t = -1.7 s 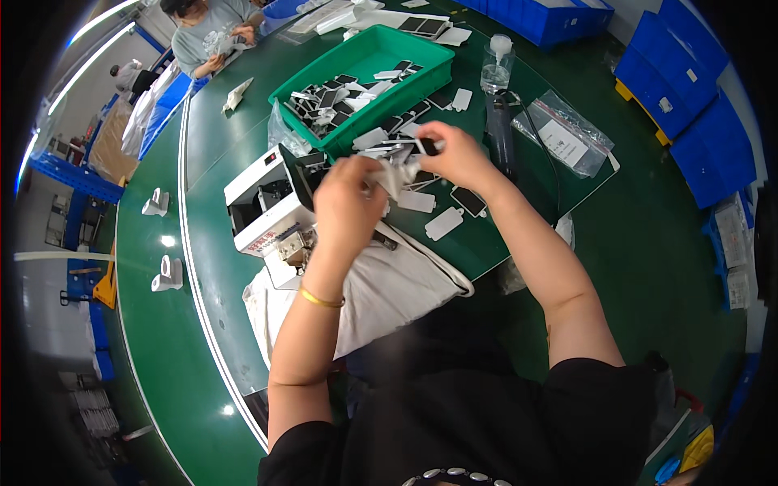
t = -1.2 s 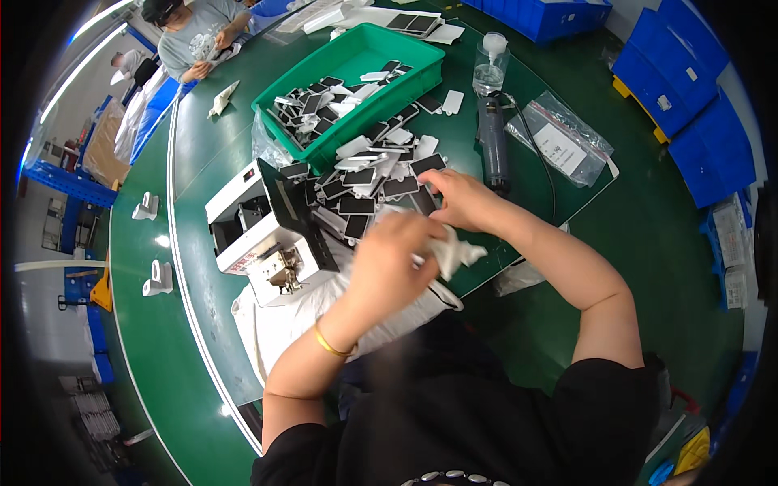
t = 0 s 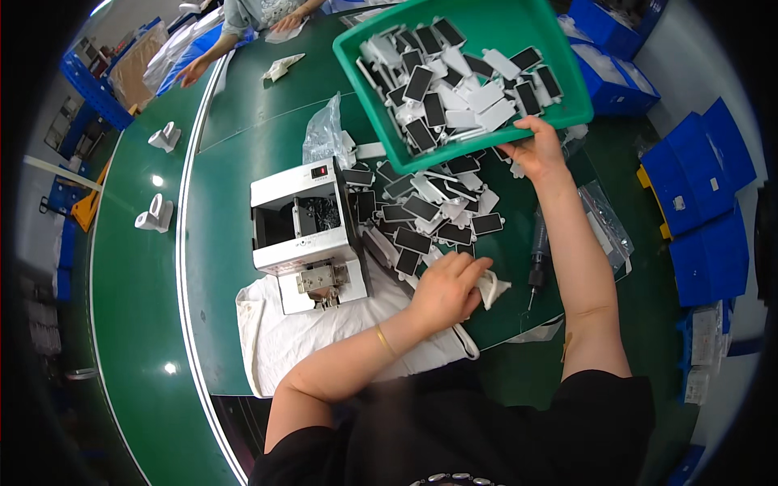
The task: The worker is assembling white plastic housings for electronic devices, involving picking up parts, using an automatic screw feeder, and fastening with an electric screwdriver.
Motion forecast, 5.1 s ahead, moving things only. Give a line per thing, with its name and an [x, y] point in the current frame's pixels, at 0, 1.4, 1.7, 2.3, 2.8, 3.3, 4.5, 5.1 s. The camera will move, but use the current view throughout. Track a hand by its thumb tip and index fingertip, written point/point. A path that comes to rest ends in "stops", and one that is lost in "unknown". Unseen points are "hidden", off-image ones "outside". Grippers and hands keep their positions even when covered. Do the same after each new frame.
green plastic bin: [462, 73] [511, 87] [513, 88] [519, 67] [445, 67] [420, 82] stops
small white rag: [490, 287] [475, 278] [475, 279] [478, 280] [481, 288] [480, 286] [487, 280] [487, 280]
batch of black and white covers: [452, 85] [444, 144] [431, 188] stops
left hand: [472, 289]/[489, 263] [468, 280]/[470, 262] [467, 282]/[471, 263] [465, 283]/[474, 263] [469, 287]/[477, 268] stops
right hand: [516, 121]/[513, 120] [536, 143]/[554, 123] [552, 144]/[570, 122] [544, 97]/[553, 81] [475, 84]/[477, 91] [455, 93]/[456, 115] [493, 125]/[490, 127] [458, 92]/[458, 88]

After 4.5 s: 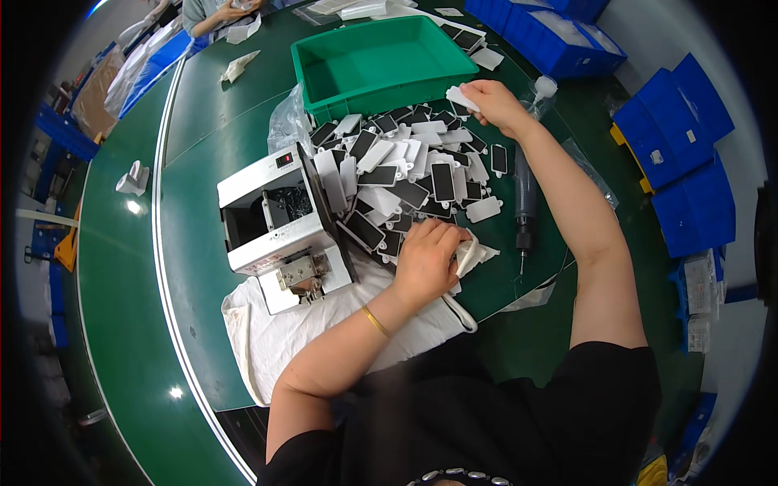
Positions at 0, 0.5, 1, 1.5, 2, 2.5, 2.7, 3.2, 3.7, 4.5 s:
green plastic bin: [381, 64] [381, 64] [384, 64] [387, 65] [382, 67] [373, 80] stops
small white rag: [473, 253] [473, 252] [478, 254] [479, 251] [484, 248] [507, 236] hidden hidden hidden [476, 205]
white plastic housing: hidden hidden hidden hidden hidden hidden outside outside outside [375, 380]
left hand: [454, 257]/[463, 238] [450, 256]/[464, 239] [461, 255]/[468, 237] [459, 253]/[469, 237] [460, 255]/[473, 235] [494, 247]/[499, 232] [497, 264]/[501, 215] [218, 457]/[196, 459] outside [407, 411]/[340, 341]
right hand: [460, 95]/[457, 98] [420, 66]/[419, 61] [362, 97]/[369, 95] [370, 98]/[382, 93] [364, 104]/[376, 91] [497, 243]/[481, 193] [515, 213]/[503, 189] [380, 272]/[364, 251] [359, 366]/[342, 354] [382, 382]/[396, 362]

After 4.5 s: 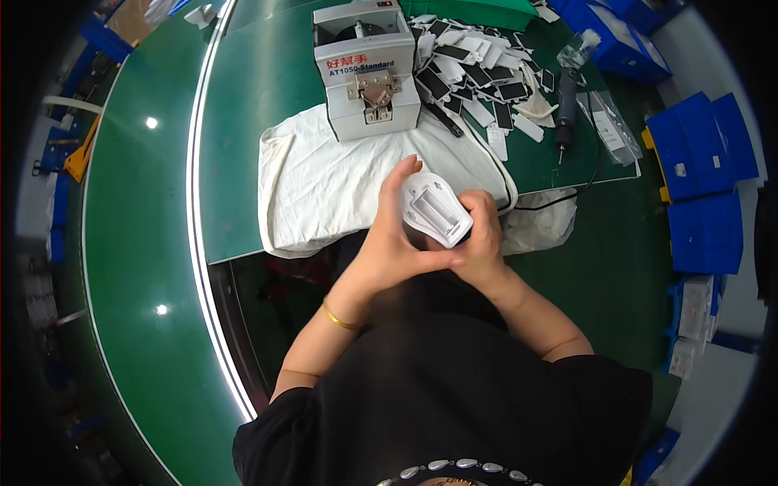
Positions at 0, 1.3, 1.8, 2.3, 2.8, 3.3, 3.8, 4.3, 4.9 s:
dark electric screwdriver: [566, 103] [566, 103] [566, 103] [566, 103] [568, 114] [434, 7] [327, 10] [366, 89] [353, 103]
white plastic housing: [435, 210] [388, 207] [392, 217] [400, 210] [402, 199] stops
white battery cover: hidden [398, 214] [404, 229] [407, 223] [405, 215] [409, 215] stops
left hand: [457, 262]/[411, 158] [403, 242]/[371, 167] [407, 255]/[376, 179] [423, 256]/[396, 171] [418, 237]/[391, 181] [412, 240]/[413, 192] stops
right hand: [429, 234]/[457, 200] [399, 206]/[394, 187] [405, 217]/[404, 174] [413, 205]/[412, 168] [557, 111]/[561, 114] [423, 9]/outside [334, 10]/outside [409, 105]/[419, 37] [399, 125]/[411, 65]

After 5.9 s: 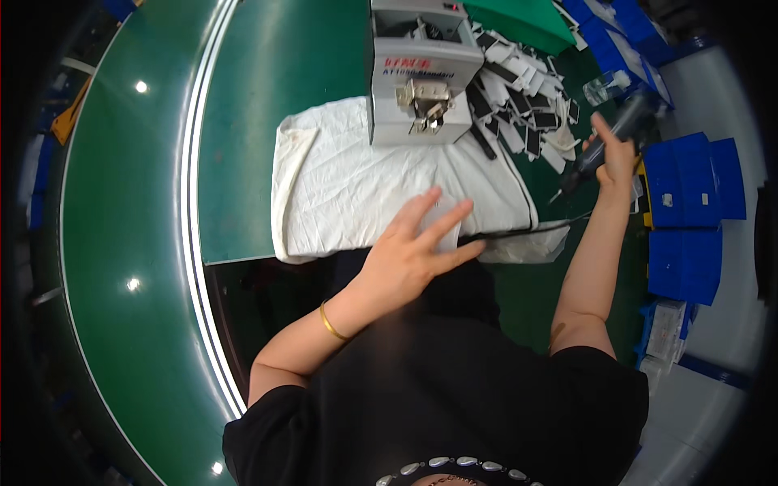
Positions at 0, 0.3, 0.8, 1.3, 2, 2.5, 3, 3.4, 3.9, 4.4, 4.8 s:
dark electric screwdriver: [610, 140] [580, 151] [592, 157] stops
white plastic housing: [442, 228] [424, 232] [151, 118] [164, 108] [159, 79] stops
white plastic housing: hidden hidden hidden hidden hidden hidden outside outside outside outside [412, 334]
left hand: [437, 254]/[467, 237] [386, 249]/[412, 227] [162, 127]/[150, 137] [175, 122]/[148, 133] [304, 122]/[283, 101] [291, 120]/[270, 109] [327, 91]/[295, 80] [271, 122]/[238, 110] outside [222, 485]/[221, 482] [400, 363]/[402, 309]
right hand: [593, 116]/[601, 123] [573, 140]/[575, 134] [566, 130]/[578, 116] [406, 208]/[400, 192] [351, 247]/[357, 241] [350, 253]/[355, 250] [373, 214]/[373, 210] [368, 208]/[369, 201] [379, 166]/[369, 142] [419, 276]/[406, 254] [432, 369]/[440, 310]

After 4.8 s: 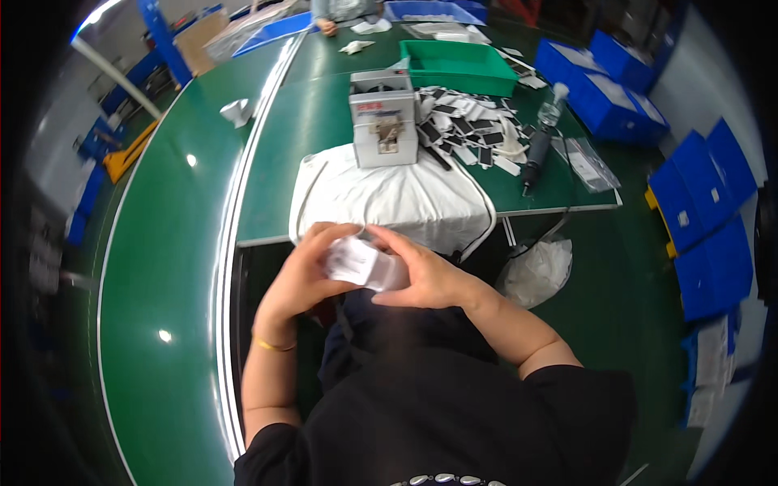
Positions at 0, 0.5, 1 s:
white plastic housing: [362, 264] [390, 199] [387, 204]
left hand: [352, 288]/[347, 227] [414, 219]/[366, 150] [401, 218]/[358, 153]
right hand: [380, 298]/[372, 226] [457, 156]/[462, 138] [472, 137]/[475, 130]

